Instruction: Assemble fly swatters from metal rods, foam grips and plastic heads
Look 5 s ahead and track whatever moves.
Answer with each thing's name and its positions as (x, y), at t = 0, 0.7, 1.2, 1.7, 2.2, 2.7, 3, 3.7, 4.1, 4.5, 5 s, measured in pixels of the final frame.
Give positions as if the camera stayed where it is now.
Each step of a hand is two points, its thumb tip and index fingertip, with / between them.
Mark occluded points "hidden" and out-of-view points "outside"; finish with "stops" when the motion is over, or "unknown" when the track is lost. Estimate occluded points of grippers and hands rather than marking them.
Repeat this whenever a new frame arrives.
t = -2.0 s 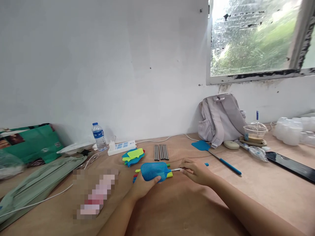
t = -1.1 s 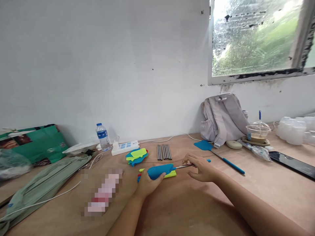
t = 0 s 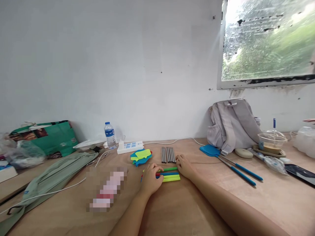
metal rod: (174, 155) (178, 156) (198, 172) (199, 179) (198, 183) (193, 181) (193, 180) (195, 175) (209, 173) (211, 156) (207, 156)
lime foam grip: (171, 180) (172, 180) (172, 181) (172, 181) (174, 182) (174, 181) (174, 181) (177, 181) (190, 180) (209, 175) (206, 175)
left hand: (160, 176)/(164, 173) (168, 183)/(171, 181) (167, 185)/(172, 183) (167, 184)/(170, 182) (170, 184)/(172, 182) (164, 183)/(165, 180) (166, 183)/(166, 181) (157, 167)/(159, 167) (139, 162)/(144, 157) (145, 162)/(149, 159) (145, 163)/(148, 159)
right hand: (180, 164)/(175, 162) (185, 164)/(180, 165) (190, 181)/(187, 183) (184, 180)/(182, 181) (181, 190)/(174, 181) (196, 183)/(193, 181) (191, 181)/(190, 181) (197, 178)/(186, 178) (211, 176)/(209, 173) (210, 152)/(207, 150) (206, 156)/(202, 157)

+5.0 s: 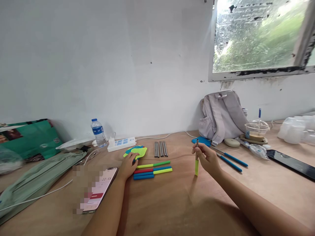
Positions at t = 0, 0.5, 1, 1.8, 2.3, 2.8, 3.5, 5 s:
metal rod: (197, 149) (196, 149) (191, 150) (191, 145) (171, 162) (171, 163) (173, 164) (213, 152)
lime foam grip: (196, 168) (196, 167) (196, 167) (196, 167) (188, 173) (188, 173) (191, 173) (225, 163)
lime plastic swatter head: (138, 152) (139, 154) (137, 155) (141, 152) (149, 152) (147, 152) (150, 152) (200, 142)
left hand: (137, 159)/(140, 155) (132, 160)/(136, 154) (128, 160)/(132, 154) (148, 153)/(147, 156) (160, 155)/(157, 154) (158, 154)/(156, 153) (164, 158)/(160, 156) (150, 157)/(149, 155)
right hand: (197, 149)/(193, 150) (195, 150)/(193, 154) (191, 153)/(189, 158) (189, 155)/(189, 156) (181, 170)/(179, 172) (181, 170)/(177, 169) (183, 170)/(181, 173) (219, 157)/(216, 154)

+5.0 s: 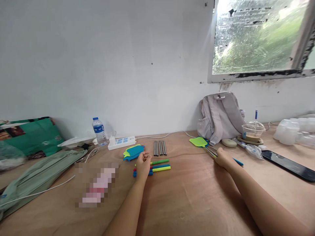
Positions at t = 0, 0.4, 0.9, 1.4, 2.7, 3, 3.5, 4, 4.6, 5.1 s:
metal rod: (165, 147) (165, 147) (165, 147) (164, 148) (188, 165) (188, 168) (188, 168) (188, 166) (190, 168) (186, 167)
lime foam grip: (161, 169) (161, 169) (161, 169) (161, 169) (162, 169) (163, 170) (165, 171) (167, 169) (173, 172) (168, 168)
left hand: (149, 155)/(149, 154) (153, 162)/(154, 162) (152, 164)/(155, 164) (152, 165)/(156, 168) (157, 173)/(163, 171) (160, 173)/(164, 171) (164, 172)/(166, 171) (167, 168)/(170, 167) (173, 171)/(175, 172) (166, 165)/(168, 165)
right hand: (216, 157)/(213, 153) (196, 159)/(193, 158) (170, 156)/(165, 153) (171, 157)/(167, 157) (179, 170)/(176, 170) (176, 170)/(174, 170) (176, 170)/(174, 171) (179, 173)/(175, 163) (178, 174)/(173, 170) (181, 169)/(179, 167)

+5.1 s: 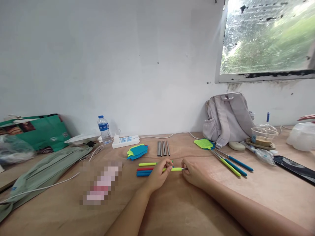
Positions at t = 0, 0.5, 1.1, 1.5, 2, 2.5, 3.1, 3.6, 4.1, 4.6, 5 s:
metal rod: (192, 169) (194, 170) (189, 171) (190, 170) (190, 170) (190, 170) (190, 169) (191, 167) (194, 165) (179, 160) (179, 159)
lime foam grip: (173, 169) (177, 172) (168, 172) (170, 171) (170, 171) (170, 171) (170, 170) (175, 156) (195, 143) (201, 156) (202, 158)
lime plastic swatter head: (130, 153) (130, 153) (130, 153) (135, 148) (134, 147) (135, 147) (136, 147) (133, 142) (142, 146) (153, 151) (155, 151)
blue plastic swatter head: (139, 149) (139, 149) (139, 149) (140, 150) (138, 149) (136, 150) (135, 150) (129, 152) stops
left hand: (171, 166)/(172, 166) (175, 170)/(177, 169) (145, 154)/(148, 150) (130, 162)/(134, 153) (131, 160)/(135, 155) (133, 161)/(137, 155) (133, 154)/(136, 150) (129, 152)/(126, 151) (147, 154)/(145, 150) (163, 157)/(160, 156) (165, 159)/(162, 157)
right hand: (185, 171)/(184, 169) (187, 172)/(184, 166) (180, 173)/(175, 170) (182, 172)/(179, 171) (182, 172)/(179, 171) (182, 172)/(179, 171) (182, 172)/(178, 170) (184, 164)/(183, 166) (192, 152)/(192, 156) (188, 157)/(190, 158) (189, 158)/(192, 158)

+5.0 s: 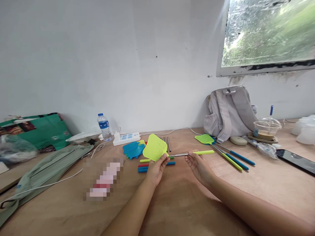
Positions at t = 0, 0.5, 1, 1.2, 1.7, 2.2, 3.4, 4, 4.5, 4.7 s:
metal rod: (180, 155) (179, 156) (180, 158) (180, 159) (184, 162) (188, 163) (192, 156) (207, 138) (221, 137) (220, 138)
lime foam grip: (203, 153) (202, 159) (199, 162) (197, 164) (193, 164) (194, 163) (208, 148) (231, 134) (241, 136) (239, 140)
lime plastic swatter head: (155, 147) (152, 149) (152, 150) (155, 151) (162, 157) (170, 162) (172, 167) (190, 142) (204, 137) (203, 137)
left hand: (166, 155)/(163, 153) (165, 155)/(162, 153) (169, 156)/(165, 153) (171, 158)/(168, 156) (177, 163)/(175, 160) (182, 166)/(181, 163) (172, 169)/(179, 169) (152, 153)/(151, 149) (148, 153)/(148, 151) (146, 153)/(146, 151)
right hand: (189, 153)/(193, 154) (195, 153)/(192, 155) (191, 158)/(190, 157) (189, 161)/(187, 159) (187, 163)/(190, 166) (188, 161)/(192, 166) (200, 143)/(195, 140) (236, 131)/(235, 132) (246, 134)/(247, 137) (238, 139)/(243, 142)

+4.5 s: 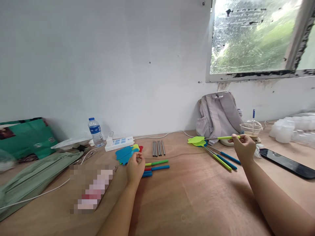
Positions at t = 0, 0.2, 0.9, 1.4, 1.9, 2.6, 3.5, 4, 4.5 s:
metal rod: (212, 139) (211, 141) (213, 150) stops
lime foam grip: (229, 138) (227, 141) (230, 161) stops
metal rod: (163, 147) (163, 147) (163, 147) (163, 147) (163, 147) (168, 146) (169, 130) (174, 128) (175, 134)
blue foam grip: (160, 168) (160, 168) (160, 168) (160, 168) (161, 168) (164, 156) hidden hidden (157, 143)
left hand: (142, 158)/(142, 156) (140, 158)/(140, 156) (141, 159)/(142, 157) (145, 161)/(146, 160) (157, 169)/(161, 167) (163, 169)/(167, 168) unknown
right hand: (233, 136)/(234, 138) (226, 141)/(231, 143) (219, 151)/(225, 150) (177, 162)/(173, 161) (169, 156)/(164, 156) (178, 162)/(175, 163) (179, 161)/(173, 161) (178, 161)/(175, 163) (175, 161)/(172, 165)

